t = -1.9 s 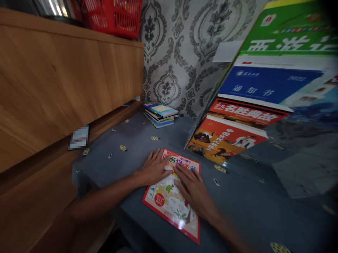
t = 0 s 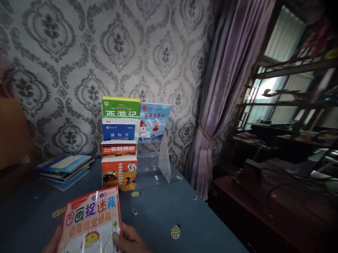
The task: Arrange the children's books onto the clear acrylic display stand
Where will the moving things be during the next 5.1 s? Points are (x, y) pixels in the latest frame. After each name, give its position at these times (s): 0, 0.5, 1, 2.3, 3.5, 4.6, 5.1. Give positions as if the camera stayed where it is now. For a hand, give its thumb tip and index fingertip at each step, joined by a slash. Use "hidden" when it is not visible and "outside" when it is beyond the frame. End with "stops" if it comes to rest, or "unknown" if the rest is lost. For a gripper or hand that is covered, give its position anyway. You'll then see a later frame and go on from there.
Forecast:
red-bordered picture puzzle book: (92, 239) (105, 229) (105, 241) (100, 252) outside (104, 249) (102, 250)
blue book with cartoon carp cover: (64, 164) (64, 164) (64, 164) (64, 164) (75, 154) (70, 165) (70, 165)
right hand: (113, 241)/(100, 233) (126, 218)/(115, 214) (123, 215)/(115, 217) (117, 225)/(111, 225) (120, 225)/(109, 234) (121, 233)/(109, 237) (126, 227)/(115, 225)

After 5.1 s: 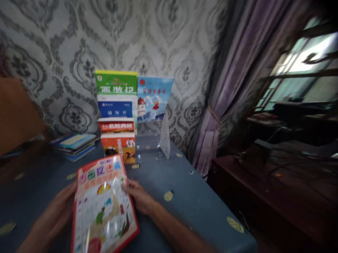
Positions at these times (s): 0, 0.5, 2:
red-bordered picture puzzle book: (104, 204) (110, 200) (155, 158)
left hand: (84, 189)/(89, 176) (90, 176)/(95, 175) (136, 159)/(139, 159)
right hand: (122, 189)/(116, 188) (130, 180)/(123, 178) (171, 159)/(165, 156)

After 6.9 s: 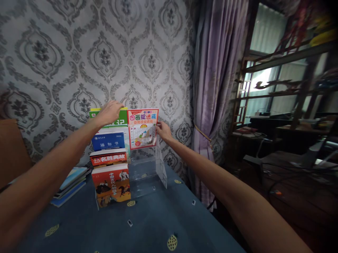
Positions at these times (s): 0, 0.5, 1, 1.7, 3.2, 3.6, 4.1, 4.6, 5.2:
blue book with cartoon carp cover: (74, 175) (74, 175) (74, 175) (49, 179) outside outside outside outside outside
left hand: (118, 109)/(125, 109) (101, 123)/(108, 119) unknown
right hand: (155, 126)/(154, 124) (157, 133)/(154, 131) (123, 242)/(116, 242) (87, 251)/outside outside/(83, 249) outside outside/(62, 251) outside/(98, 233) outside/(99, 237)

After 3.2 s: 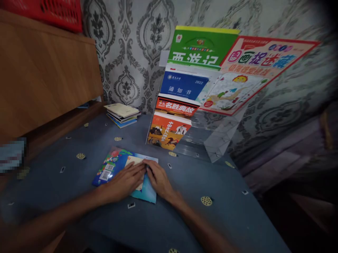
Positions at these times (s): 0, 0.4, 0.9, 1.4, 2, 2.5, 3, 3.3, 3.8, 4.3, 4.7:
blue book with cartoon carp cover: (127, 174) (128, 174) (128, 175) (131, 176) (135, 178) (134, 173) (136, 177) (149, 179) (151, 189) (149, 188) (148, 186)
left hand: (141, 180)/(149, 169) (125, 159)/(128, 149) (120, 158)/(126, 150) (120, 159)/(126, 151) (131, 196)/(140, 178) (132, 189)/(135, 182) (131, 179)/(132, 182) (127, 163)/(122, 175) (135, 155)/(133, 158) (131, 160)/(130, 153) (134, 157)/(136, 154)
right hand: (147, 168)/(140, 161) (144, 171)/(137, 166) (121, 169)/(127, 154) (139, 175)/(149, 158) (141, 180)/(150, 161) (149, 187)/(148, 174) (153, 187)/(152, 179) (164, 185)/(160, 180) (171, 175)/(170, 183) (162, 176)/(166, 184) (149, 171)/(146, 165)

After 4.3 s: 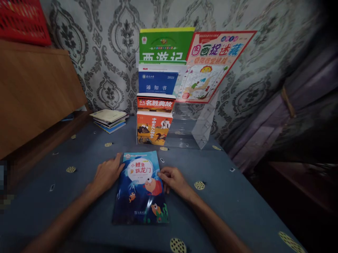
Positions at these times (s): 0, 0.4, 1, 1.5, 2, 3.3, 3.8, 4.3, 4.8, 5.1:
left hand: (123, 163)/(122, 157) (126, 160)/(128, 157) (127, 161)/(128, 156) (126, 160)/(128, 156) (127, 172)/(128, 155) (131, 218)/(146, 194) (148, 161)/(149, 159) (156, 165)/(151, 156) (153, 160)/(151, 153) (157, 164)/(152, 156)
right hand: (154, 172)/(160, 179) (141, 170)/(138, 165) (122, 171)/(128, 155) (145, 165)/(147, 154) (149, 164)/(147, 155) (154, 158)/(150, 151) (161, 151)/(157, 148) stops

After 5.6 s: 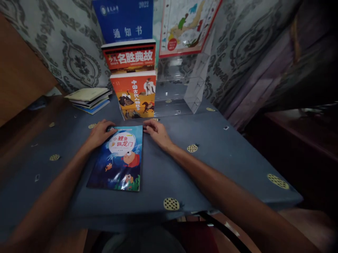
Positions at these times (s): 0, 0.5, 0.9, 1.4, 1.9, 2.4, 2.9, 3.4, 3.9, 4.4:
left hand: (117, 129)/(116, 127) (115, 130)/(111, 132) (114, 131)/(111, 132) (105, 130)/(109, 130) (103, 149)/(106, 132) (102, 149)/(109, 134) (102, 148)/(110, 135) (125, 134)/(135, 128) (127, 134)/(136, 128) (127, 134)/(137, 128)
right hand: (145, 127)/(141, 125) (132, 141)/(128, 135) (125, 142)/(124, 133) (103, 148)/(105, 138) (107, 146)/(107, 134) (109, 144)/(114, 132) (119, 140)/(127, 129) (138, 131)/(130, 123) (140, 142)/(134, 140) (146, 156)/(138, 156)

